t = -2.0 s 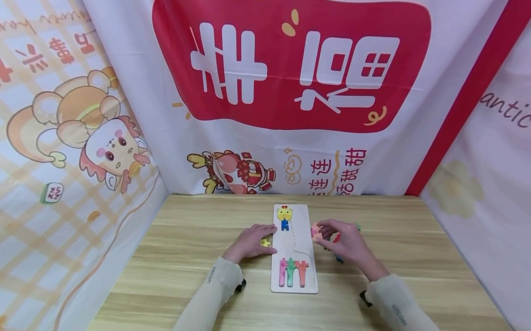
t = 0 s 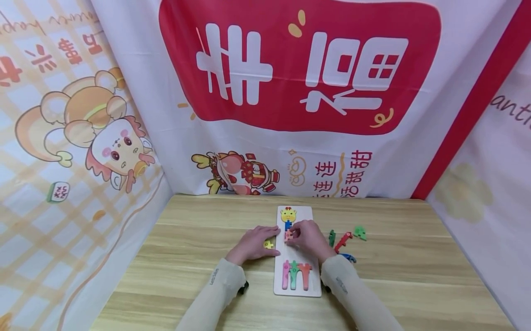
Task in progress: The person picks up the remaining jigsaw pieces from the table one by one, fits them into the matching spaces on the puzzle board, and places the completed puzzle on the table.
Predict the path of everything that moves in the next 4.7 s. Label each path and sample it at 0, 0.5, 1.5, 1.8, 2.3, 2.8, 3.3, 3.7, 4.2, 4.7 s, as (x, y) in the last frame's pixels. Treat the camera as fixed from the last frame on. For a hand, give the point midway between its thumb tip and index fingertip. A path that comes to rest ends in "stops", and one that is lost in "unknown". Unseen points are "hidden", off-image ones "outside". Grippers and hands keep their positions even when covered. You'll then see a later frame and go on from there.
light green jigsaw piece: (360, 233) (360, 233) (360, 233) (360, 233) (360, 233) (360, 233) (360, 233) (359, 234) (344, 229) (335, 227)
right hand: (283, 237) (283, 237) (293, 233) (313, 227) (342, 241) (341, 254) (354, 231) (354, 234) (339, 228) (330, 226)

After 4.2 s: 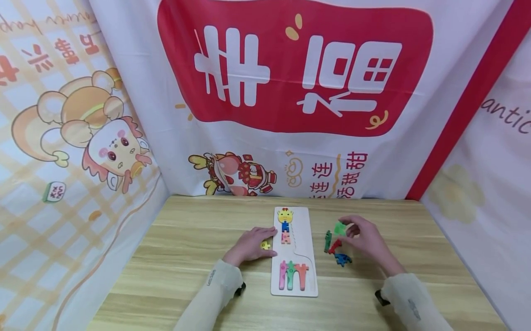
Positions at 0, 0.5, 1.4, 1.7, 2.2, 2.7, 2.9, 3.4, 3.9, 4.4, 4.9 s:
light green jigsaw piece: (340, 229) (331, 227) (322, 228) (320, 228) (307, 241) (290, 247) stops
right hand: (335, 228) (326, 226) (317, 227) (315, 227) (302, 240) (286, 247) (284, 247) stops

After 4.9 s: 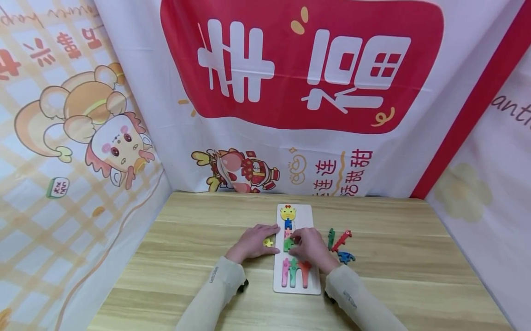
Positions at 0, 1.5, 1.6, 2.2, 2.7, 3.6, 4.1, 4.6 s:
right hand: (284, 245) (287, 240) (287, 241) (287, 239) (287, 238) (294, 234) (337, 229) (341, 236)

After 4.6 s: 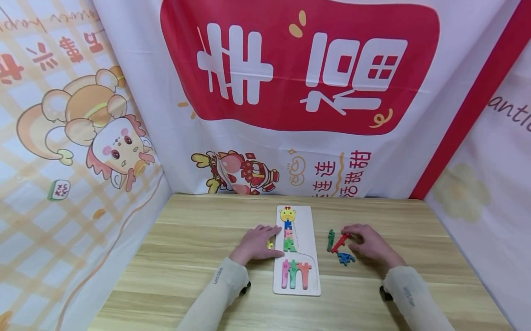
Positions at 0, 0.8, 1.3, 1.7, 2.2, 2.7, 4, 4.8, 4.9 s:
long red jigsaw piece: (340, 242) (346, 237) (348, 221) (342, 220) (335, 222) (323, 224) (295, 231) stops
right hand: (340, 237) (344, 240) (344, 226) (337, 225) (331, 226) (320, 227) (293, 229) stops

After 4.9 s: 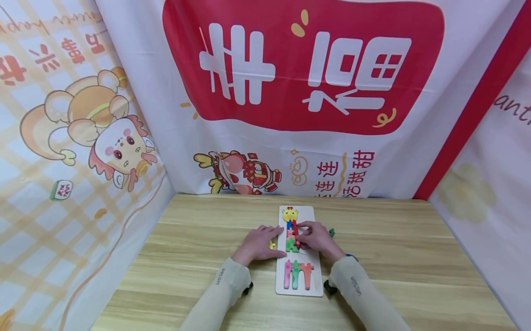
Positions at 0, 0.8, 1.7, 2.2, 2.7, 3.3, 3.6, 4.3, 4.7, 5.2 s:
right hand: (293, 230) (293, 232) (295, 232) (311, 230) (306, 252) unknown

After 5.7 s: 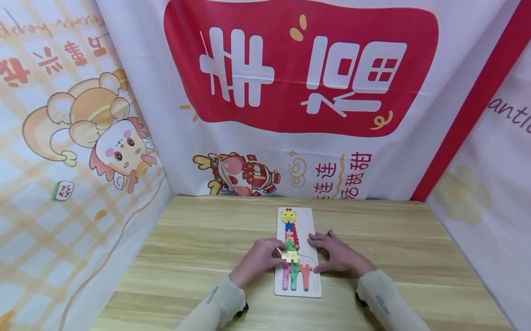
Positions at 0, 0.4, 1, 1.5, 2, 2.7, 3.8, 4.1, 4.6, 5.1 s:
long dark green jigsaw piece: (329, 233) (329, 233) (329, 233) (329, 233) (329, 233) (329, 233) (329, 233) (326, 242) (328, 246) (327, 241)

